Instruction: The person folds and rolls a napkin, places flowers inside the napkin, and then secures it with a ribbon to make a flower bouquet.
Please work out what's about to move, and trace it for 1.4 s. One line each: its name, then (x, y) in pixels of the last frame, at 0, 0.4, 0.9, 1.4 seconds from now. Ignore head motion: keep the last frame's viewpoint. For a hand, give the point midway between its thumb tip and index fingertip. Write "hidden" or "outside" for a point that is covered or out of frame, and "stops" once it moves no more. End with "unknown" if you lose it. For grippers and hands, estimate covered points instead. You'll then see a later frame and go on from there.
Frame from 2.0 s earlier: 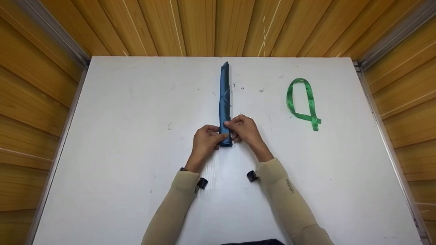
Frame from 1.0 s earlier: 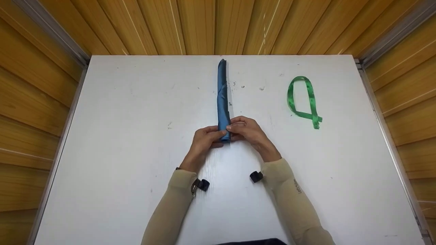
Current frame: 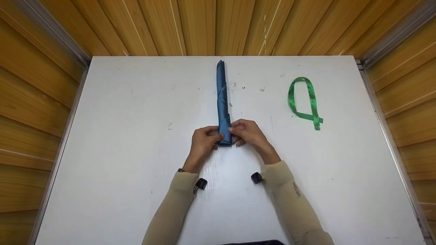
left hand: (226, 134) (222, 135) (222, 126) (241, 114)
right hand: (233, 131) (233, 133) (238, 129) (260, 119)

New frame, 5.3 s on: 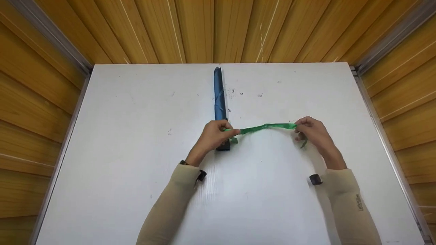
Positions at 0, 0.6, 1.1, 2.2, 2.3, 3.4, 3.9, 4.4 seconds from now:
green satin ribbon: (267, 126) (236, 137) (218, 146) (202, 151) (202, 150) (203, 147) (207, 145) (209, 142)
left hand: (241, 135) (198, 141) (179, 146) (162, 143) (162, 143) (164, 136) (167, 134) (168, 132)
right hand: (300, 128) (282, 135) (265, 147) (248, 159) (248, 158) (250, 158) (254, 155) (256, 151)

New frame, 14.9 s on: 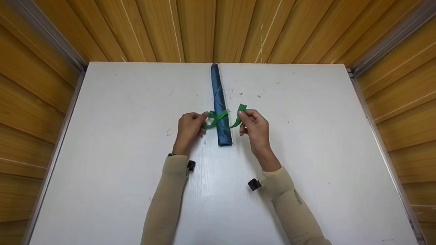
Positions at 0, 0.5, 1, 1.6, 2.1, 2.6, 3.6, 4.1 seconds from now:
left hand: (210, 119) (216, 121) (218, 120) (220, 124) stops
right hand: (243, 115) (237, 125) (234, 124) (234, 125) (232, 120) (231, 117) (230, 113) (224, 113)

